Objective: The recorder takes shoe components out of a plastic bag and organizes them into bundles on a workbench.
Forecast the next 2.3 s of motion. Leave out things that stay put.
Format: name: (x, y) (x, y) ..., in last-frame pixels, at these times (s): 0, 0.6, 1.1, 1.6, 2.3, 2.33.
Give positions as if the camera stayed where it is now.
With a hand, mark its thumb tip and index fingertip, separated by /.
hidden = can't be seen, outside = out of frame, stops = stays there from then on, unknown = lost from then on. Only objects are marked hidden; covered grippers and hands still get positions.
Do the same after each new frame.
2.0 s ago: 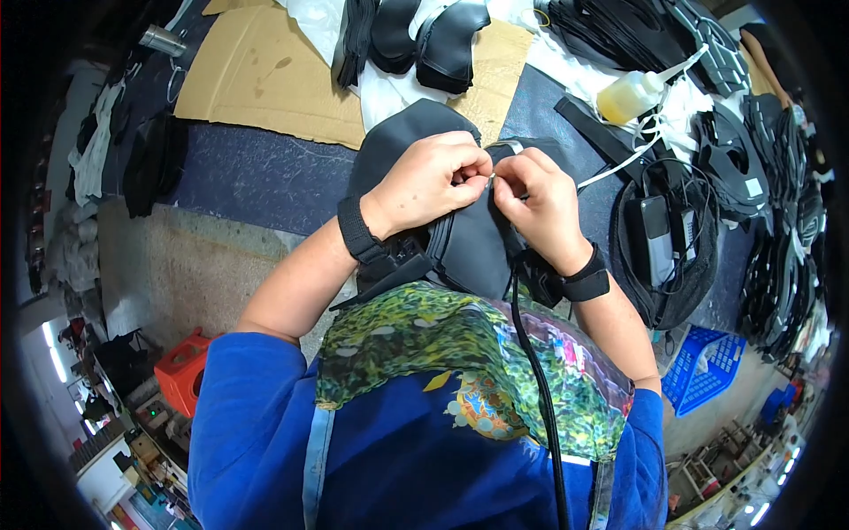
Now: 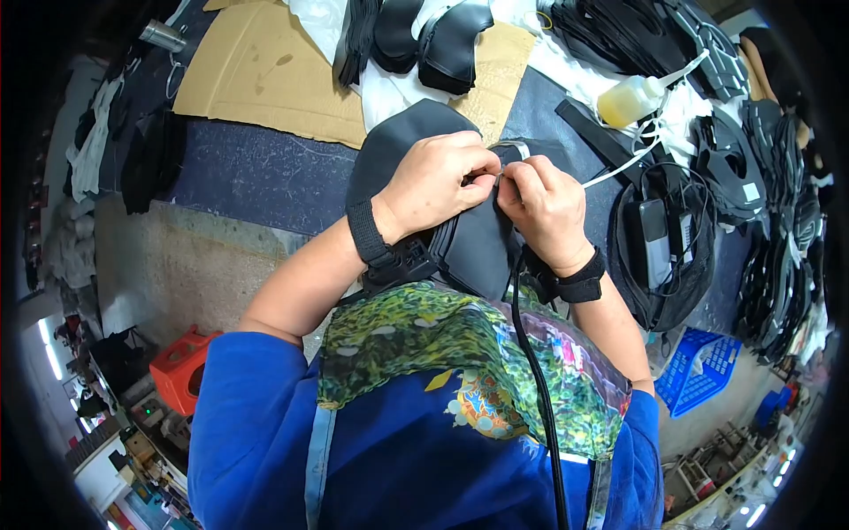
thin white fabric tie strip: (500, 174) (498, 178) (503, 181) (509, 186) (510, 194) (509, 194)
right hand: (509, 178)/(516, 182) (505, 186)/(510, 171) (515, 180)/(523, 174) (518, 195)/(528, 188) (513, 183)/(515, 182) (513, 183)/(515, 181)

